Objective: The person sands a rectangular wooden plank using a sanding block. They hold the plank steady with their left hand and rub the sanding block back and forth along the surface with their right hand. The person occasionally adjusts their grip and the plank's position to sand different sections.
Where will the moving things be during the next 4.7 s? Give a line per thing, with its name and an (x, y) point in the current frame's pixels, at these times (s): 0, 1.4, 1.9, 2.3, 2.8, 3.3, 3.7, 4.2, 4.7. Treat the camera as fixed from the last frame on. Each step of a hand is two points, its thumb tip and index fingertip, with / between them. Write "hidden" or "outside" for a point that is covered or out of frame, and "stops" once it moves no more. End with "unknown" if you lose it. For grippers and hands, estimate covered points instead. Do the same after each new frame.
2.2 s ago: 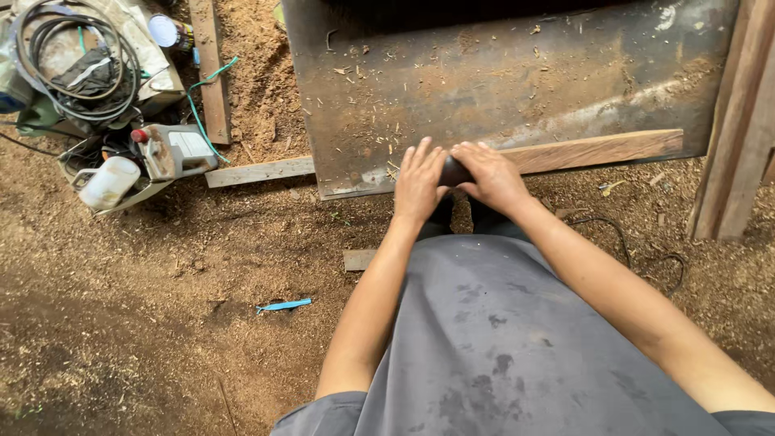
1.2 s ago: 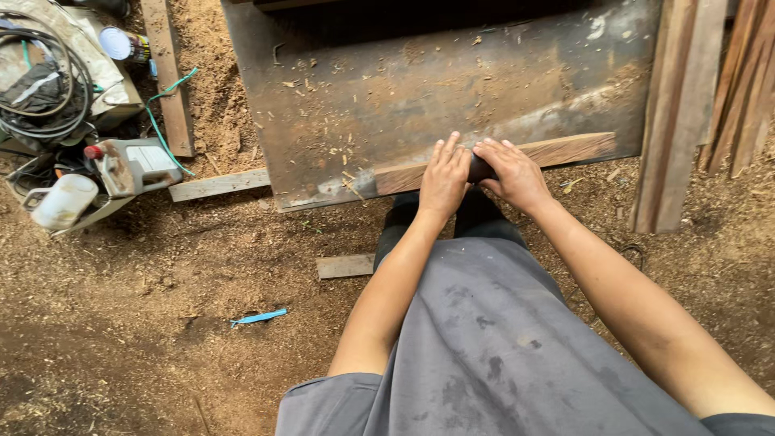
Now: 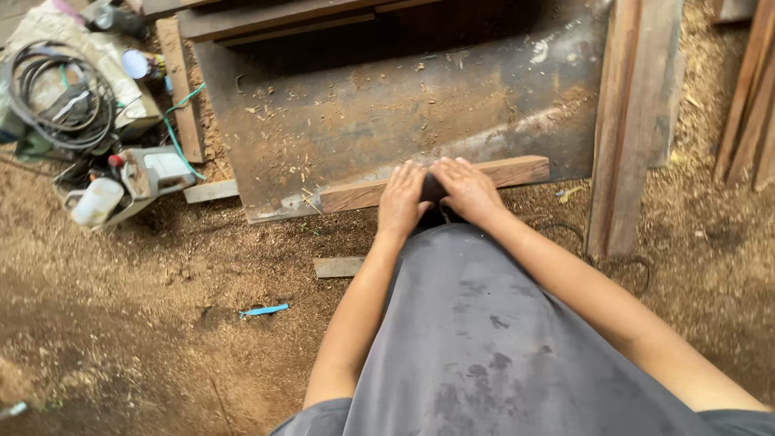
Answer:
dark sanding block: (432, 187) (491, 184) (510, 178) (510, 175) (464, 188) (361, 208) (330, 215) (398, 210) (324, 215)
left hand: (428, 203)/(424, 168) (485, 200)/(482, 164) (501, 196)/(501, 159) (499, 193)/(498, 157) (458, 201)/(454, 169) (358, 225)/(347, 193) (328, 231)/(316, 198) (390, 220)/(384, 192) (321, 227)/(311, 198)
right hand: (445, 199)/(434, 167) (502, 197)/(494, 161) (521, 195)/(513, 158) (519, 193)/(509, 156) (474, 201)/(462, 168) (375, 220)/(358, 190) (343, 226)/(324, 197) (401, 225)/(388, 192) (336, 227)/(319, 196)

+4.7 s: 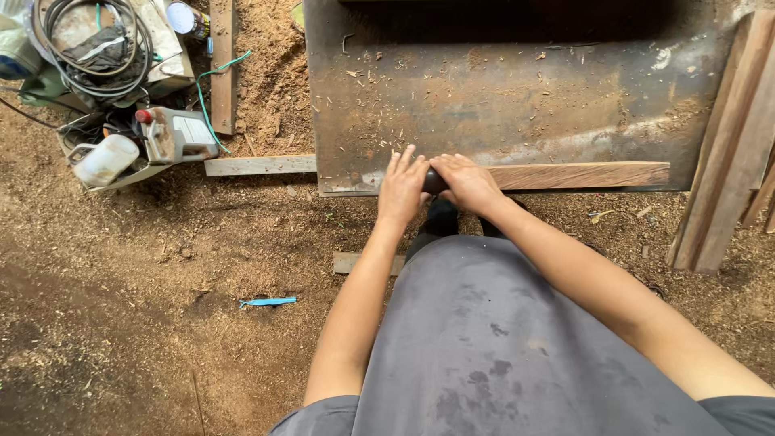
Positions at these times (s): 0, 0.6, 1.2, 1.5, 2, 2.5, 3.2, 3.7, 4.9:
dark sanding block: (434, 180) (511, 186) (450, 183) (503, 182) (611, 184) (589, 182) (480, 188) (440, 189) (487, 186)
left hand: (425, 194)/(426, 160) (497, 200)/(503, 165) (440, 197)/(444, 163) (488, 195)/(494, 162) (591, 197)/(602, 162) (572, 199)/(581, 163) (471, 202)/(473, 166) (433, 205)/(433, 168) (470, 200)/(474, 164)
right hand: (443, 196)/(434, 160) (514, 202)/(510, 165) (459, 199)/(451, 162) (509, 197)/(502, 162) (615, 199)/(619, 161) (598, 198)/(597, 162) (488, 201)/(481, 168) (449, 203)/(438, 169) (491, 203)/(486, 167)

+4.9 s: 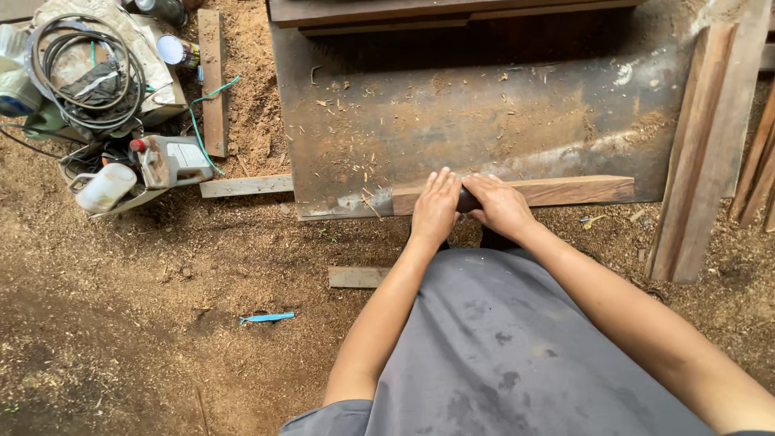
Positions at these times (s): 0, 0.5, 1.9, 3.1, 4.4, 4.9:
dark sanding block: (467, 199) (523, 193) (618, 185) (599, 183) (506, 194) (478, 194)
left hand: (452, 213)/(453, 178) (507, 208)/(511, 171) (609, 205)/(615, 158) (607, 213)/(607, 193) (526, 230)/(521, 206) (491, 228)/(487, 212)
right hand: (472, 215)/(465, 180) (527, 210)/(520, 173) (618, 205)/(625, 161) (609, 197)/(602, 164) (519, 202)/(504, 177) (494, 203)/(478, 176)

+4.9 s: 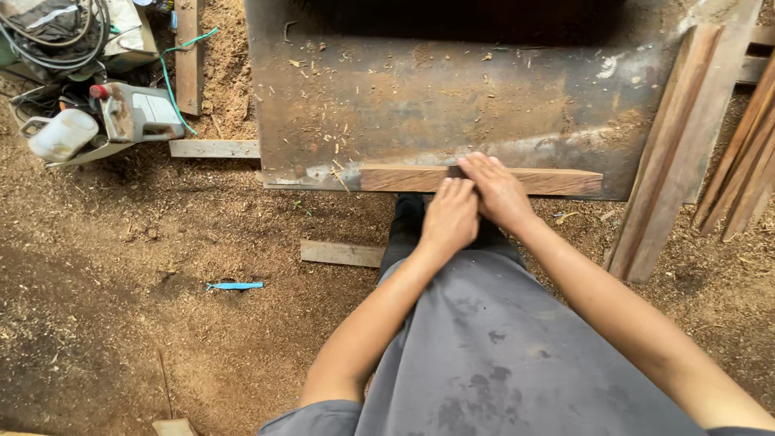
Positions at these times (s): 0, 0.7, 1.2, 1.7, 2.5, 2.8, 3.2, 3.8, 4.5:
dark sanding block: (461, 177) (413, 179) (429, 177) (410, 176) (364, 175) (397, 181) (383, 169) (388, 173) (440, 184)
left hand: (471, 213)/(468, 196) (416, 220)/(417, 191) (428, 214)/(430, 187) (414, 219)/(410, 187) (379, 220)/(365, 184) (409, 227)/(399, 188) (390, 215)/(382, 177) (397, 214)/(389, 183) (443, 234)/(443, 192)
right hand: (477, 188)/(462, 158) (429, 191)/(416, 161) (439, 197)/(432, 159) (420, 196)/(411, 159) (382, 188)/(367, 158) (412, 202)/(399, 164) (398, 191)/(385, 151) (403, 191)/(389, 154) (451, 201)/(445, 167)

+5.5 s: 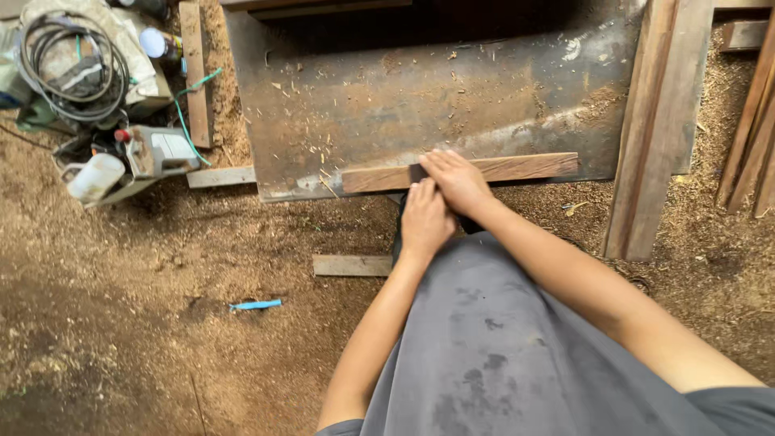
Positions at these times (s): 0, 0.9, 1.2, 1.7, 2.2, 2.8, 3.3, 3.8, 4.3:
dark sanding block: (423, 174) (473, 174) (473, 172) (527, 172) (546, 159) (519, 172) (497, 173) (475, 173) (484, 180)
left hand: (446, 208)/(440, 184) (486, 218)/(486, 185) (486, 220)/(485, 188) (527, 214)/(535, 180) (550, 204)/(554, 167) (540, 210)/(530, 178) (507, 209)/(508, 182) (483, 214)/(484, 185) (483, 217)/(487, 194)
right hand: (437, 176)/(423, 155) (493, 183)/(474, 157) (488, 184)/(474, 156) (541, 185)/(532, 154) (558, 173)/(546, 141) (533, 179)/(519, 153) (515, 183)/(500, 157) (493, 188)/(477, 157) (491, 199)/(483, 163)

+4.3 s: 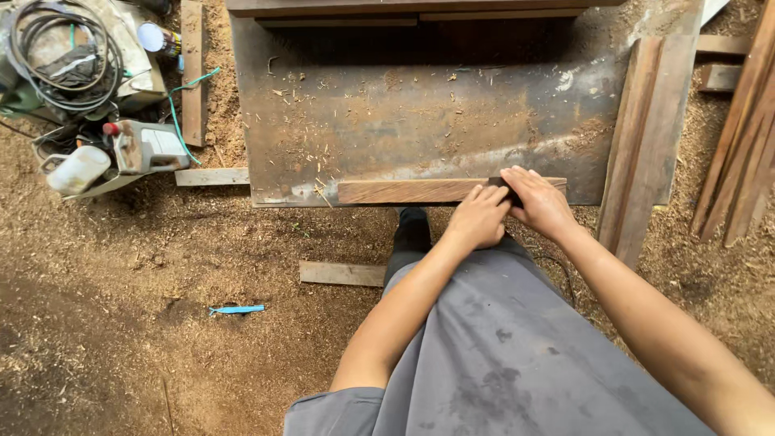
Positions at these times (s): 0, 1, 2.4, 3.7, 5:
dark sanding block: (503, 189) (411, 189) (346, 190) (444, 186) (549, 166)
rectangular wooden plank: (452, 190) (452, 190) (452, 190) (452, 190) (462, 168)
left hand: (498, 226)/(504, 203) (351, 258)/(350, 254) (341, 206)/(346, 195) (428, 218)/(429, 170) (479, 178)/(474, 144)
right hand: (507, 209)/(503, 172) (417, 206)/(409, 168) (359, 207)/(348, 174) (446, 206)/(448, 167) (548, 188)/(548, 145)

